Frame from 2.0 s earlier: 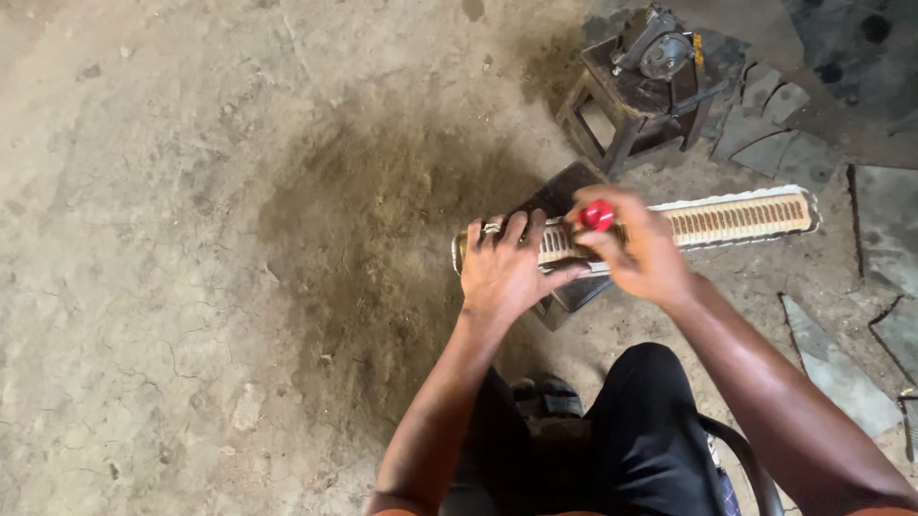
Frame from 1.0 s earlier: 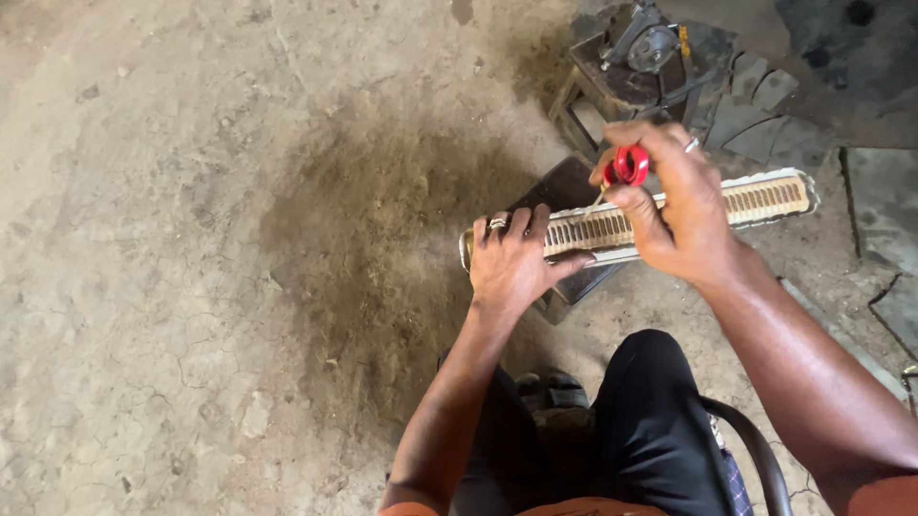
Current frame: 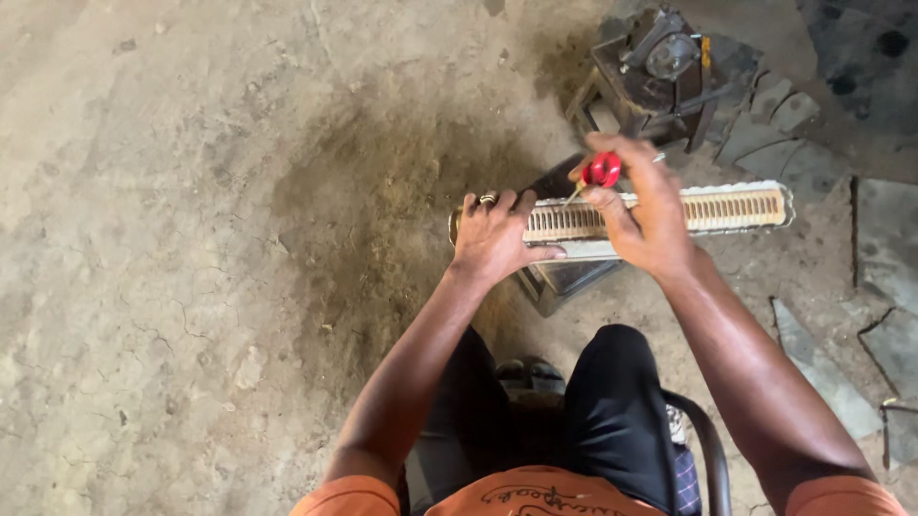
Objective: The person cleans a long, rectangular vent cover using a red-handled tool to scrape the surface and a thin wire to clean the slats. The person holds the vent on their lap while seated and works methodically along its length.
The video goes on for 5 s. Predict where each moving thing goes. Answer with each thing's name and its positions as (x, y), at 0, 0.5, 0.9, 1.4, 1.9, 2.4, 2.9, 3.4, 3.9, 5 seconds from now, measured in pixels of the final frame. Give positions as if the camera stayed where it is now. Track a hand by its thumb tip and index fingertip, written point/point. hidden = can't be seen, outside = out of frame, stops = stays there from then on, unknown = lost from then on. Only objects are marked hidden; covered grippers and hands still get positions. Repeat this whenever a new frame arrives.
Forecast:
long slatted vent cover (radiator core): (621, 216) (630, 229) (625, 225) (623, 220) (616, 236) (626, 230) stops
thin metal rod with red ring handle: (585, 182) (583, 208) (571, 214) (559, 220) (565, 214) (572, 227) (572, 228) (597, 211) (566, 227) (597, 197)
right hand: (584, 192)/(591, 148) (575, 217)/(579, 178) (569, 226)/(569, 187) (556, 233)/(555, 195) (561, 222)/(564, 181) (569, 238)/(573, 200) (566, 237)/(575, 209) (591, 217)/(607, 184) (557, 237)/(567, 202) (595, 208)/(620, 163)

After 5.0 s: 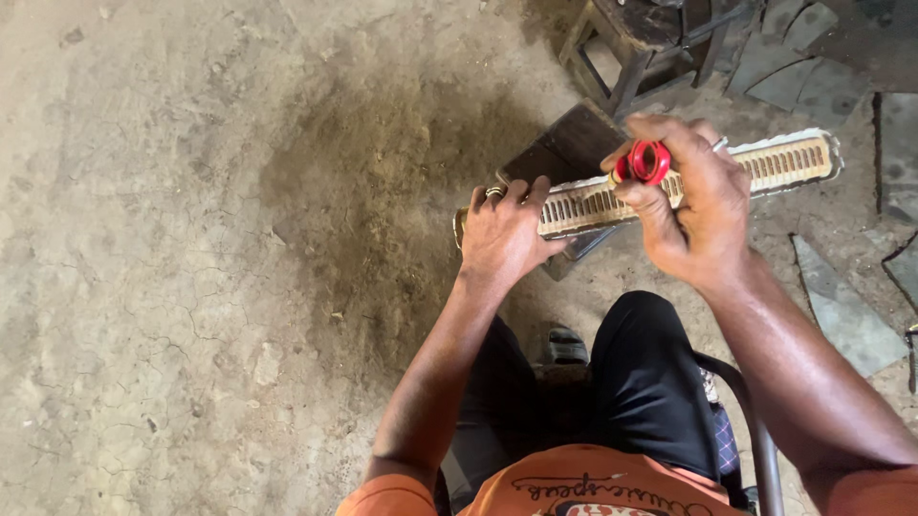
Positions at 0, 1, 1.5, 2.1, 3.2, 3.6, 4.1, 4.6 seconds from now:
thin metal rod with red ring handle: (622, 173) (578, 202) (614, 175) (581, 205) (594, 179) (599, 185) (587, 196) (582, 199)
left hand: (565, 240)/(539, 180) (568, 235)/(540, 178) (562, 240)/(539, 182) (562, 238)/(542, 180) (563, 245)/(535, 171) (500, 234)/(468, 184) (518, 256)/(471, 196) (522, 250)/(477, 203)
right hand: (619, 186)/(650, 130) (578, 214)/(576, 171) (598, 186)/(616, 137) (578, 221)/(583, 180) (599, 185)/(607, 144) (601, 194)/(616, 148) (579, 206)/(593, 165) (578, 210)/(583, 171)

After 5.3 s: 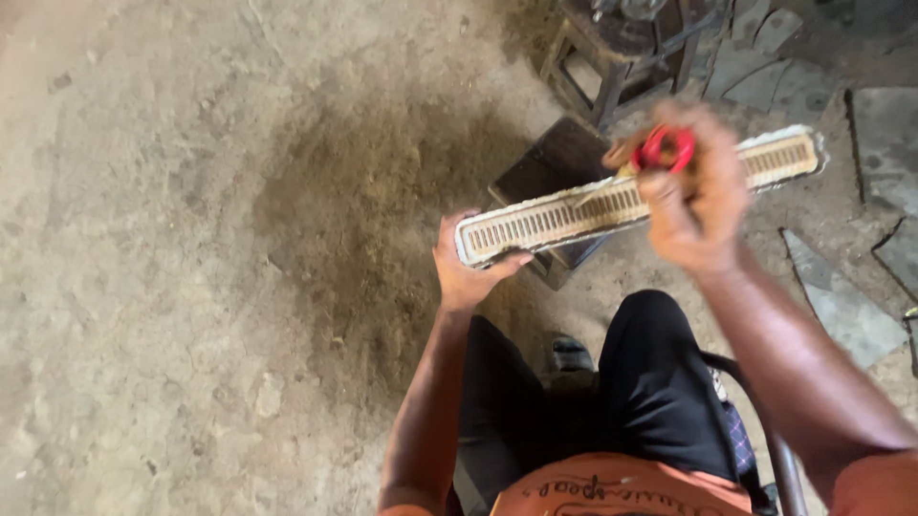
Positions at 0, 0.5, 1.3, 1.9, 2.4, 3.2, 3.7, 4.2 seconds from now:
thin metal rod with red ring handle: (638, 162) (595, 189) (619, 168) (746, 114) (670, 227) (692, 321) (666, 342) (657, 335)
right hand: (648, 175)/(653, 124) (596, 193)/(594, 167) (629, 189)/(659, 124) (678, 136)/(665, 139) (635, 227)/(627, 219) (619, 257)/(623, 241) (609, 259)/(612, 264) (605, 249)/(604, 240)

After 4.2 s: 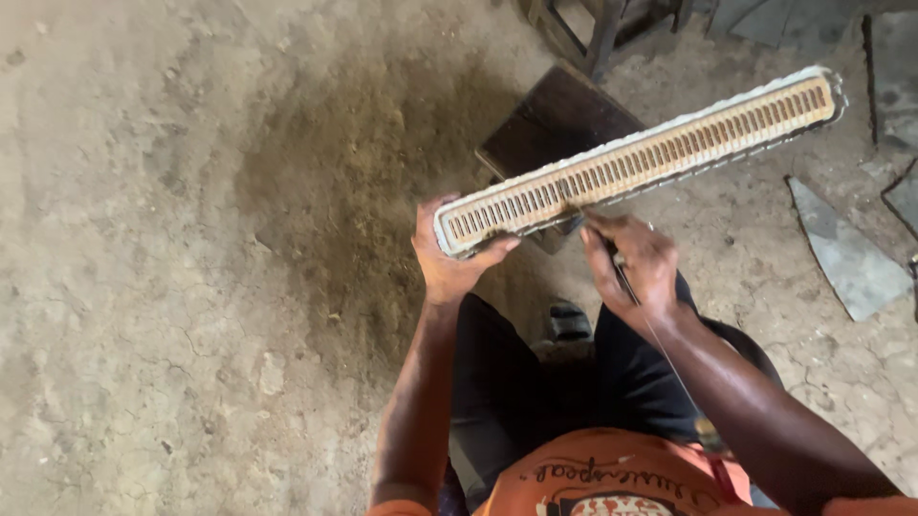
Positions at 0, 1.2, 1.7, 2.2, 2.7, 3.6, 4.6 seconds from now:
thin metal rod with red ring handle: (651, 330) (595, 352) (648, 357) (671, 337) (671, 342) (627, 356) (596, 355)
right hand: (594, 236)/(594, 225) (583, 235)/(594, 229) (604, 249)/(611, 239) (609, 245)/(614, 237) (603, 250)/(606, 240) (594, 245)/(609, 245) (582, 245)/(598, 243)

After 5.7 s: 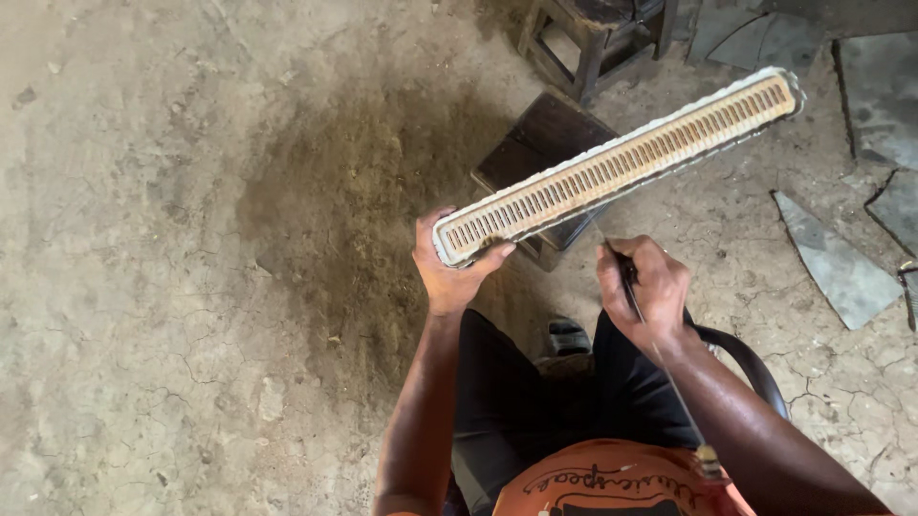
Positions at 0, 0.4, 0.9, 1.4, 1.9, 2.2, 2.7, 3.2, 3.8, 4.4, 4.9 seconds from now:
long slatted vent cover (radiator core): (618, 166) (627, 173) (622, 167) (624, 167) (627, 174) (627, 167) (633, 179) (630, 180) (630, 175) (633, 178) (635, 182)
thin metal rod with red ring handle: (657, 353) (626, 352) (604, 345) (666, 330) (679, 331) (665, 323) (669, 327) (661, 331) (710, 348) (688, 344) (688, 344)
right hand: (604, 250)/(616, 247) (605, 231)/(606, 231) (593, 243)/(597, 227) (600, 228)/(604, 221) (609, 241)/(612, 226) (602, 231)/(604, 216) (610, 231)/(611, 223) (600, 230)/(602, 223) (630, 249)/(635, 237) (615, 240)/(619, 227) (617, 240)/(622, 227)

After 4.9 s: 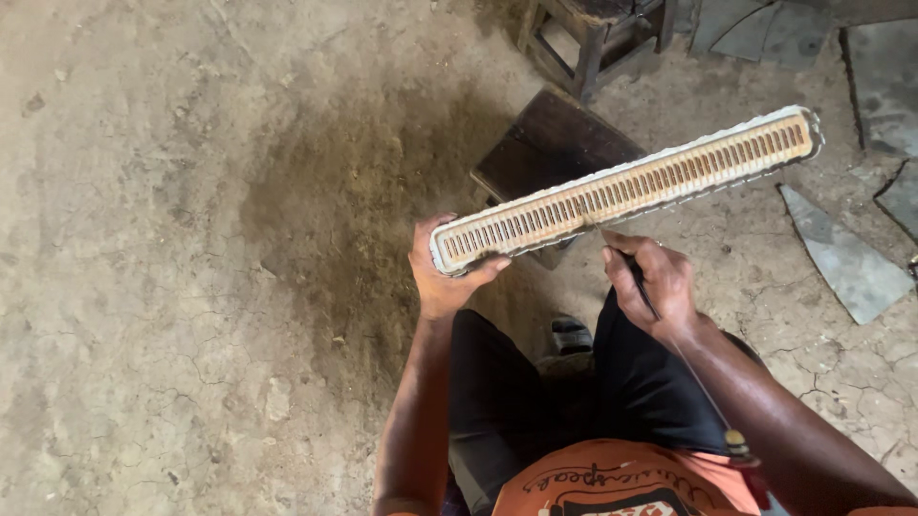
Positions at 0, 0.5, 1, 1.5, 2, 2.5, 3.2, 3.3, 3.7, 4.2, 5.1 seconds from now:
thin metal rod with red ring handle: (681, 355) (674, 360) (677, 347) (669, 358) (688, 366) (655, 347) (679, 369) (671, 364) (664, 355) (664, 364) (653, 353)
right hand: (609, 250)/(613, 236) (605, 247)/(606, 234) (604, 242)/(606, 230) (604, 251)/(607, 237) (621, 255)/(622, 244) (607, 241)/(611, 226) (595, 271)/(599, 255) (590, 266)/(593, 249) (585, 257)/(588, 245) (581, 260)/(582, 244) (574, 261)/(576, 245)

